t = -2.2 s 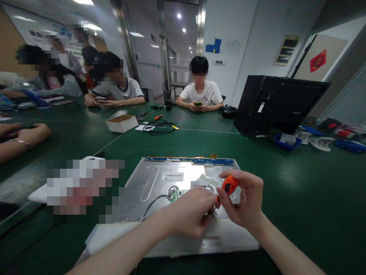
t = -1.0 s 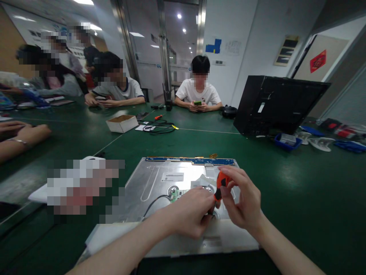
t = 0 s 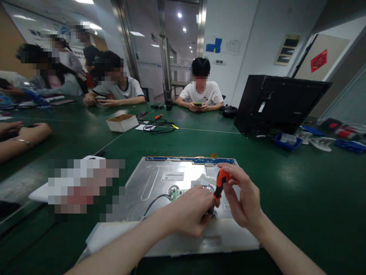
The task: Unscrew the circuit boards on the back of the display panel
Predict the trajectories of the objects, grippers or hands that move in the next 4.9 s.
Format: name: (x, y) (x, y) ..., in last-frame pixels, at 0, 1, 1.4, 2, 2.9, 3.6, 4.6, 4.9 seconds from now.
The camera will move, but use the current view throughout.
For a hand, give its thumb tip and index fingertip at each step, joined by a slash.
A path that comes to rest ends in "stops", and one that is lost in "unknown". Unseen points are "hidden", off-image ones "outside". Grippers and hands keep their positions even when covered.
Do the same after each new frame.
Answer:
orange and black screwdriver: (220, 186) (223, 187) (224, 187) (226, 189) (225, 188) (225, 188) (227, 190) (223, 188)
right hand: (227, 186)/(223, 171) (223, 191)/(226, 174) (221, 187)/(224, 175) (219, 190)/(228, 176) (220, 188)/(228, 177) (222, 191)/(228, 175) (221, 193)/(229, 177) (225, 190)/(223, 176)

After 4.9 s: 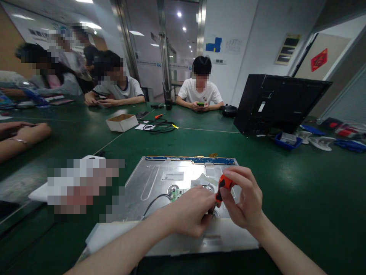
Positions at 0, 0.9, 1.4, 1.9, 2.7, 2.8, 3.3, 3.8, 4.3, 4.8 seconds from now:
right hand: (224, 190)/(223, 175) (226, 189)/(225, 174) (221, 191)/(231, 175) (223, 191)/(228, 173) (222, 191)/(227, 173) (221, 190)/(228, 174) (224, 189)/(225, 172) (222, 187)/(223, 175) (220, 189)/(226, 175) (220, 190)/(230, 175)

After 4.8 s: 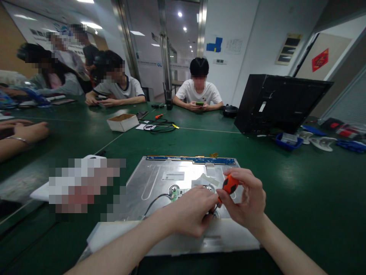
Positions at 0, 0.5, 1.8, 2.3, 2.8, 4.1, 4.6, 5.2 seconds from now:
right hand: (221, 190)/(231, 176) (225, 191)/(228, 174) (223, 191)/(228, 173) (226, 189)/(226, 175) (222, 192)/(231, 174) (222, 193)/(226, 174) stops

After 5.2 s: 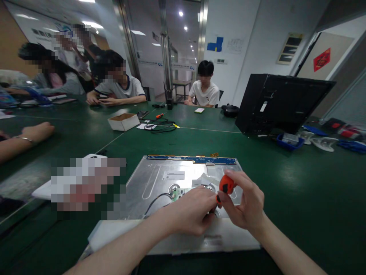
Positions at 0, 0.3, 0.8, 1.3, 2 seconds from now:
right hand: (223, 191)/(224, 173) (223, 192)/(227, 173) (223, 191)/(224, 173) (223, 193)/(224, 173) (231, 193)/(238, 173)

